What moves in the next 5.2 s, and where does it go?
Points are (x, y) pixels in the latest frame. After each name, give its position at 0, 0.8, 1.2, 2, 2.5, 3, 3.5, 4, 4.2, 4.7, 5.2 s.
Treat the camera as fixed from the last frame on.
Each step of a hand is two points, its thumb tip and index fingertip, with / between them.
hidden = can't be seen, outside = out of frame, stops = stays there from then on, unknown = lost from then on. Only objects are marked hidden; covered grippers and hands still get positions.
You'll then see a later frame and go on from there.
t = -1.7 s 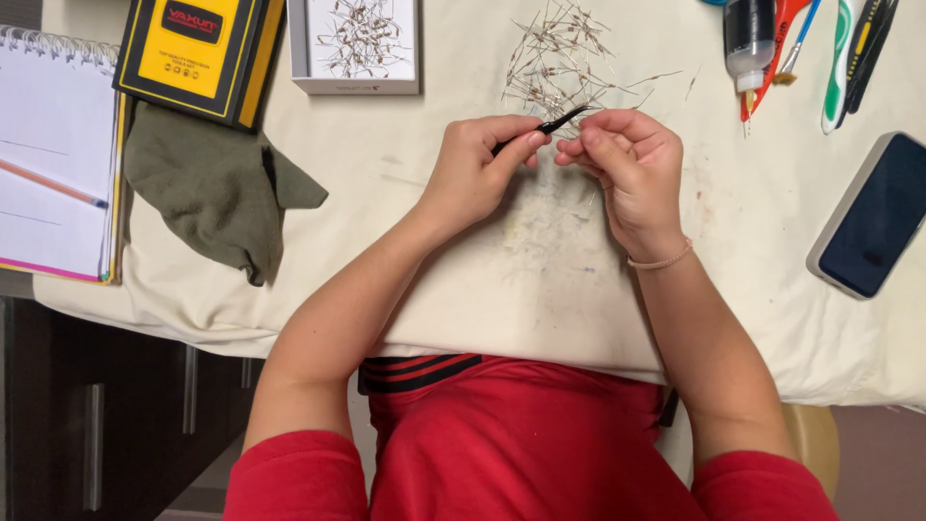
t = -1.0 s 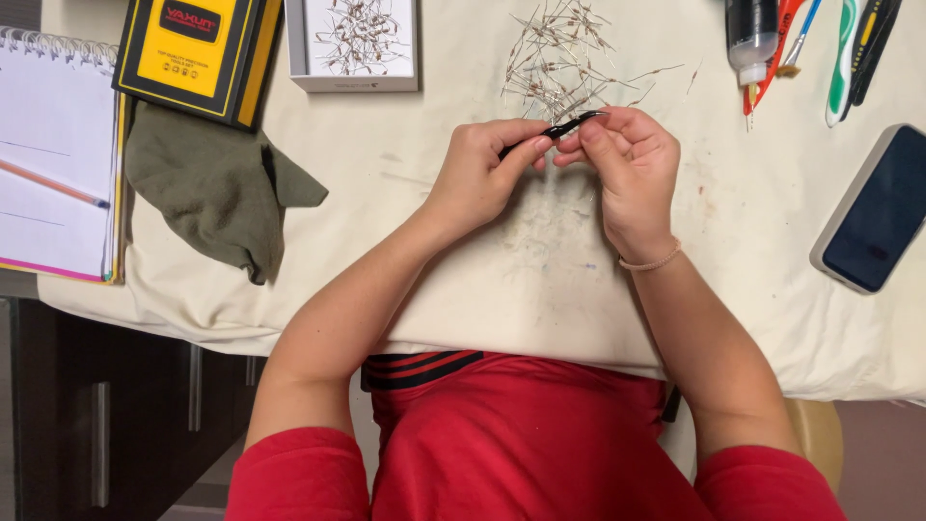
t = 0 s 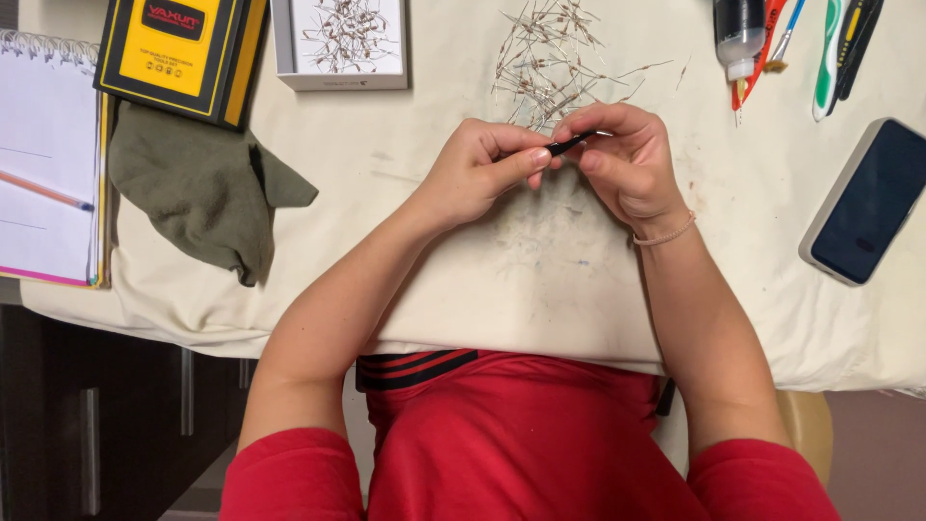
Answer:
black curved tweezers: (553, 151) (551, 156) (551, 161) (542, 129) (512, 176) (516, 183) stops
small diode with wire leads: (599, 133) (603, 142) (606, 147) (589, 107) (587, 117) (550, 141) (546, 141) (551, 131) (551, 131) (547, 134) hidden
left hand: (546, 154)/(563, 146) (551, 162)/(569, 151) (555, 167)/(573, 154) (543, 135)/(555, 122) (538, 169)/(543, 132) (536, 139)/(539, 134) (533, 142)/(541, 136) (537, 138)/(548, 122) (539, 140)/(547, 127) (538, 138)/(545, 138) (374, 14)/(382, 6)
right hand: (572, 159)/(574, 124) (564, 164)/(581, 126) (564, 167)/(574, 133) (575, 129)/(582, 121) (595, 111)/(597, 113) (553, 148)/(558, 153) (547, 152)/(552, 160) (562, 134)/(564, 137) (562, 133)/(565, 134) (559, 130)/(564, 128) (629, 91)/(621, 84)

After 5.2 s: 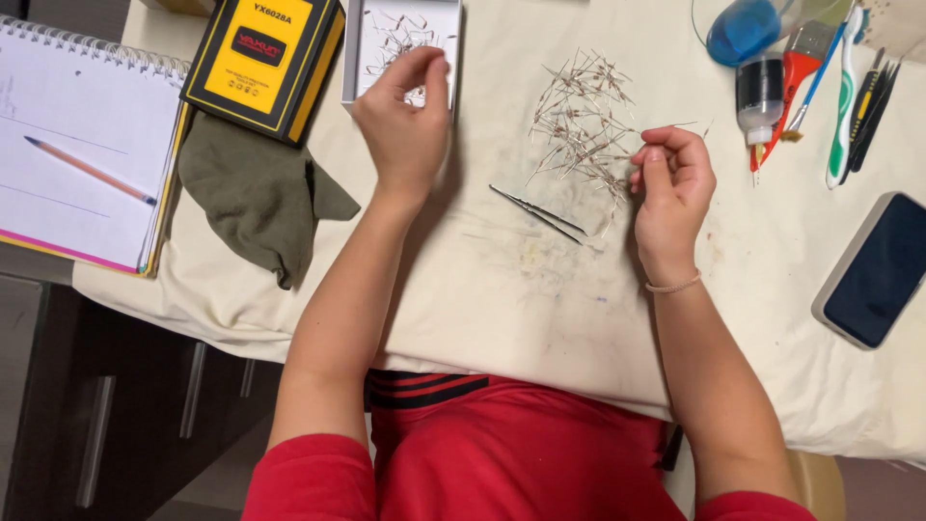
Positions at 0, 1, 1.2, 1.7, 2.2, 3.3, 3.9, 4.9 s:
black curved tweezers: (537, 213) (584, 246) (587, 195) (546, 189) (546, 191) (560, 182) (564, 185) (588, 178)
small diode with wire leads: hidden hidden hidden (565, 176) (564, 176) (590, 159) stops
left hand: (437, 62)/(443, 57) (563, 232)/(560, 223) (568, 188)/(574, 168) (552, 187)/(563, 174) (546, 188)/(555, 177) (560, 169)/(558, 165) (561, 173)/(559, 168) (563, 173)/(575, 170)
right hand: (655, 148)/(648, 140) (614, 177)/(613, 161) (607, 166)/(608, 144) (567, 184)/(567, 163) (568, 186)/(568, 165) (602, 167)/(598, 159) (601, 166)/(596, 161) (591, 167)/(594, 161)

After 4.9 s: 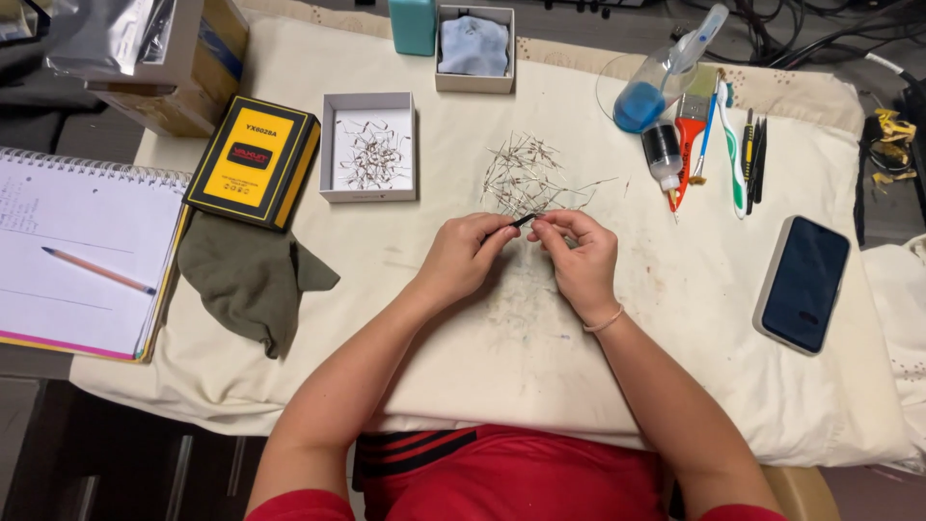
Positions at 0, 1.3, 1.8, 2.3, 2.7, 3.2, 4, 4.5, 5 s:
black curved tweezers: (509, 226) (515, 239) (519, 240) (524, 245) (530, 248) (534, 255) (519, 241) (416, 177) (393, 182)
small diode with wire leads: (535, 216) (540, 229) (544, 231) (548, 233) (551, 231) (556, 238) (542, 219) (406, 138) hidden
left hand: (511, 230)/(521, 227) (513, 240)/(522, 251) (524, 242)/(525, 260) (523, 247)/(531, 258) (528, 249)/(540, 257) (534, 253)/(542, 269) (526, 242)/(537, 238) (410, 168)/(428, 177) (381, 156)/(401, 155)
right hand: (534, 223)/(536, 218) (545, 248)/(530, 207) (544, 251)/(534, 219) (549, 251)/(534, 222) (555, 252)/(538, 215) (557, 256)/(541, 235) (538, 242)/(537, 221) (566, 209)/(565, 193) (545, 228)/(545, 232)

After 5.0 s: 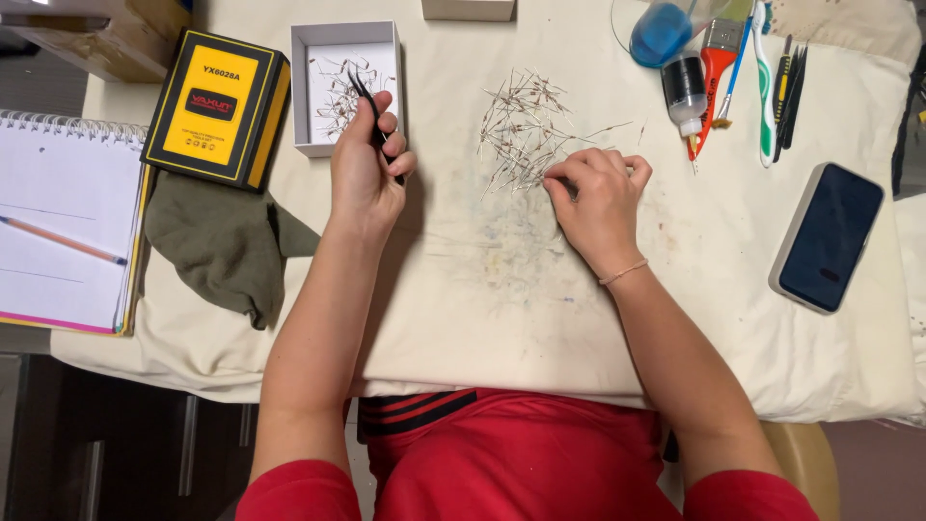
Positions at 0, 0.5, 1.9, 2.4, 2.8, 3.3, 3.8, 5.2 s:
black curved tweezers: (378, 130) (510, 179) (526, 202) (531, 207) (531, 209) (533, 210) (537, 216) (379, 117)
small diode with wire leads: hidden (551, 157) (556, 182) (558, 187) (559, 190) (563, 193) (567, 195) (357, 59)
left hand: (361, 100)/(384, 99) (515, 184)/(525, 180) (528, 205)/(537, 214) (531, 209)/(540, 220) (533, 211)/(542, 220) (535, 213)/(542, 227) (539, 216)/(546, 232) (372, 99)/(390, 102)
right hand: (548, 179)/(548, 184) (564, 163)/(556, 145) (565, 189)/(549, 165) (565, 206)/(547, 169) (557, 208)/(544, 170) (558, 208)/(540, 190) (554, 228)/(542, 191) (618, 126)/(618, 125)

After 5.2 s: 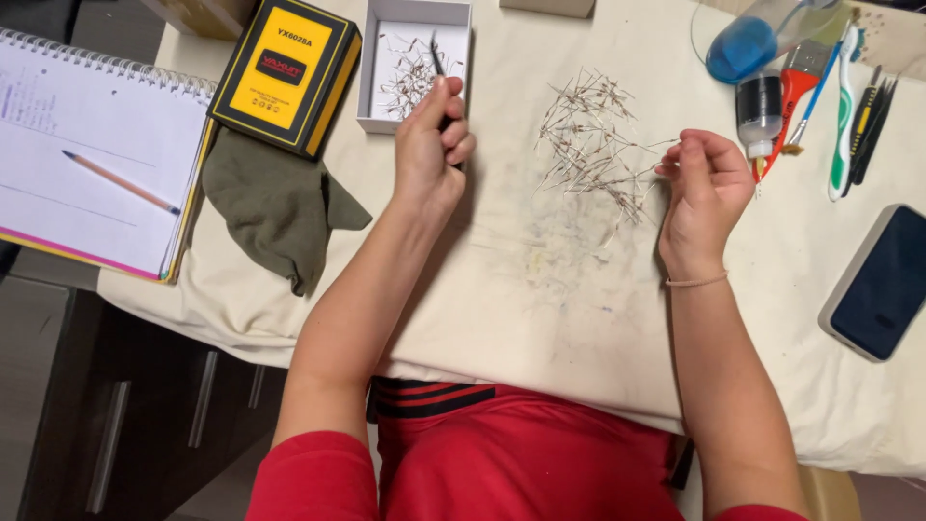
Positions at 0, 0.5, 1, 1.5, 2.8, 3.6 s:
black curved tweezers: (446, 98) (432, 109) (515, 146) (555, 157) (572, 187) (573, 191)
small diode with wire leads: hidden hidden (627, 167) (645, 152) (611, 169) (617, 171)
left hand: (442, 79)/(458, 85) (412, 74)/(433, 81) (520, 122)/(537, 136) (557, 161)/(568, 169) (572, 192)/(589, 187) (578, 195)/(587, 212)
right hand: (690, 138)/(689, 137) (611, 210)/(661, 190) (637, 171)/(633, 164) (656, 155)/(651, 155) (608, 182)/(609, 168) (611, 187)/(634, 166)

